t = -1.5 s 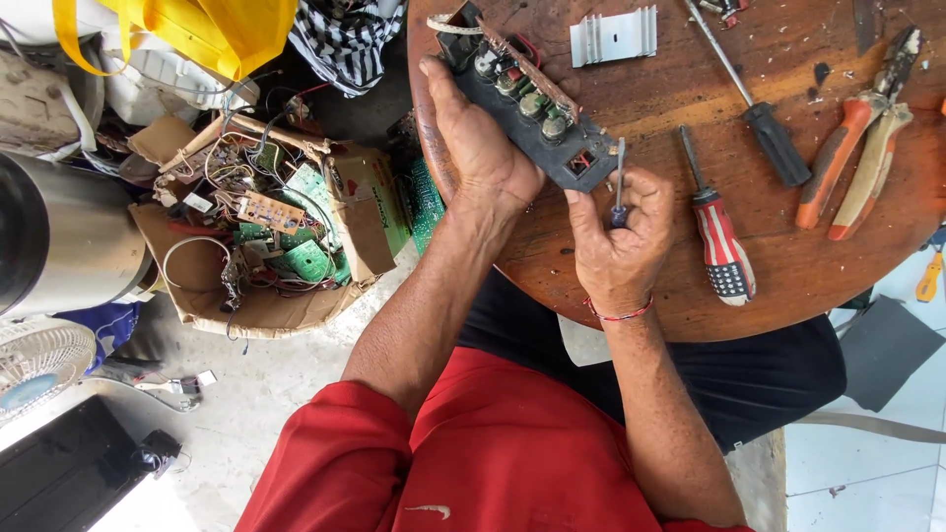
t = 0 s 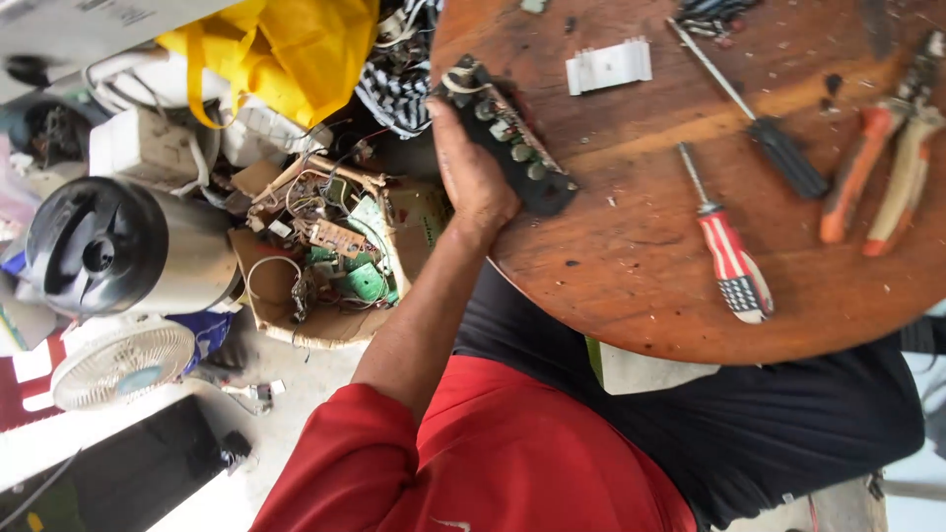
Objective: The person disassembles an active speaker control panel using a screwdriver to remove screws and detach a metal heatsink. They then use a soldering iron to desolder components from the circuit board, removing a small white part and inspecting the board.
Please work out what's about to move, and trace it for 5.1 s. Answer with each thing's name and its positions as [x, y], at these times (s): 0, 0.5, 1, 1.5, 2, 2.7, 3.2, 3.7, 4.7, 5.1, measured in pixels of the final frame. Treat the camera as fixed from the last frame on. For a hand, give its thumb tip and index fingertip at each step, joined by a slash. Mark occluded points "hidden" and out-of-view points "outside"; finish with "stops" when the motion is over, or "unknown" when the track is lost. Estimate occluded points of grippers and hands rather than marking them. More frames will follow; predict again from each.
black speaker control panel with circuit board: [504, 136] [505, 135] [498, 136] [476, 140] [490, 173] [447, 244] [484, 273] [511, 286] [606, 296] [640, 295]
small screwdriver with dark blue handle: hidden hidden hidden [843, 111] [733, 247] [576, 381] [562, 387] [595, 385] [683, 347] [729, 339]
left hand: [428, 104]/[502, 90] [430, 105]/[442, 74] [428, 113]/[487, 81] [381, 116]/[453, 83] [394, 125]/[505, 106] [434, 136]/[479, 227] [481, 149]/[523, 272] [493, 164]/[553, 281] [587, 252]/[654, 218] [644, 309]/[657, 264]

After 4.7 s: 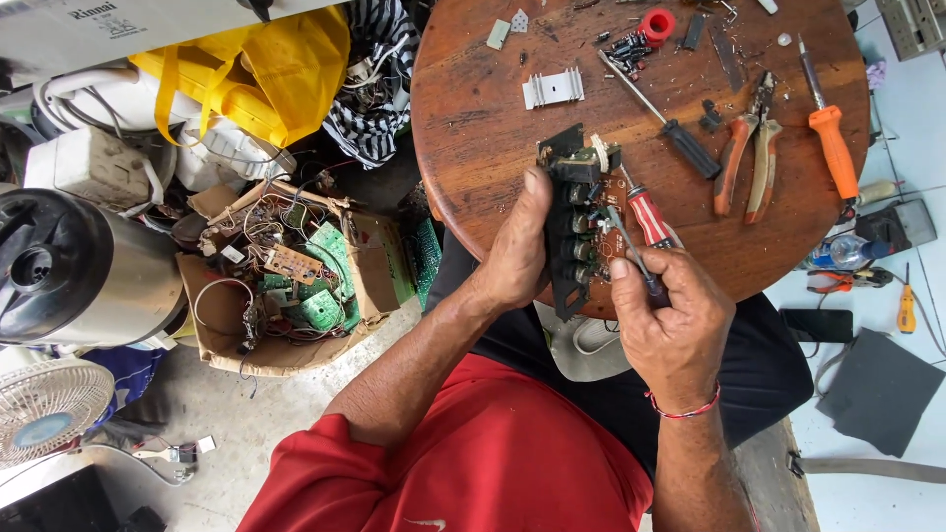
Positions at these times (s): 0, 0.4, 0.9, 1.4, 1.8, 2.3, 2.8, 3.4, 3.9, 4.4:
black speaker control panel with circuit board: [579, 219] [602, 228] [608, 241] [599, 242] [597, 242] [598, 247] [608, 229] [601, 214] stops
small screwdriver with dark blue handle: [639, 263] [670, 256] [685, 265] [687, 254] [686, 262] [673, 261] [711, 256] [666, 288] [685, 269] [691, 266]
left hand: [567, 170]/[608, 164] [607, 233]/[613, 199] [607, 240]/[613, 229] [601, 258]/[616, 246] [595, 263]/[606, 232] [576, 272]/[598, 243] [591, 255]/[589, 206] [576, 215]/[576, 187] [575, 236]/[580, 198] [559, 233]/[548, 197]
right hand: [621, 259]/[632, 257] [652, 252]/[655, 253] [665, 255]/[668, 253] [667, 243]/[665, 245] [666, 248]/[671, 248] [663, 266]/[669, 260] [693, 258]/[702, 237] [643, 278]/[663, 269] [653, 267]/[662, 268] [655, 267]/[657, 268]

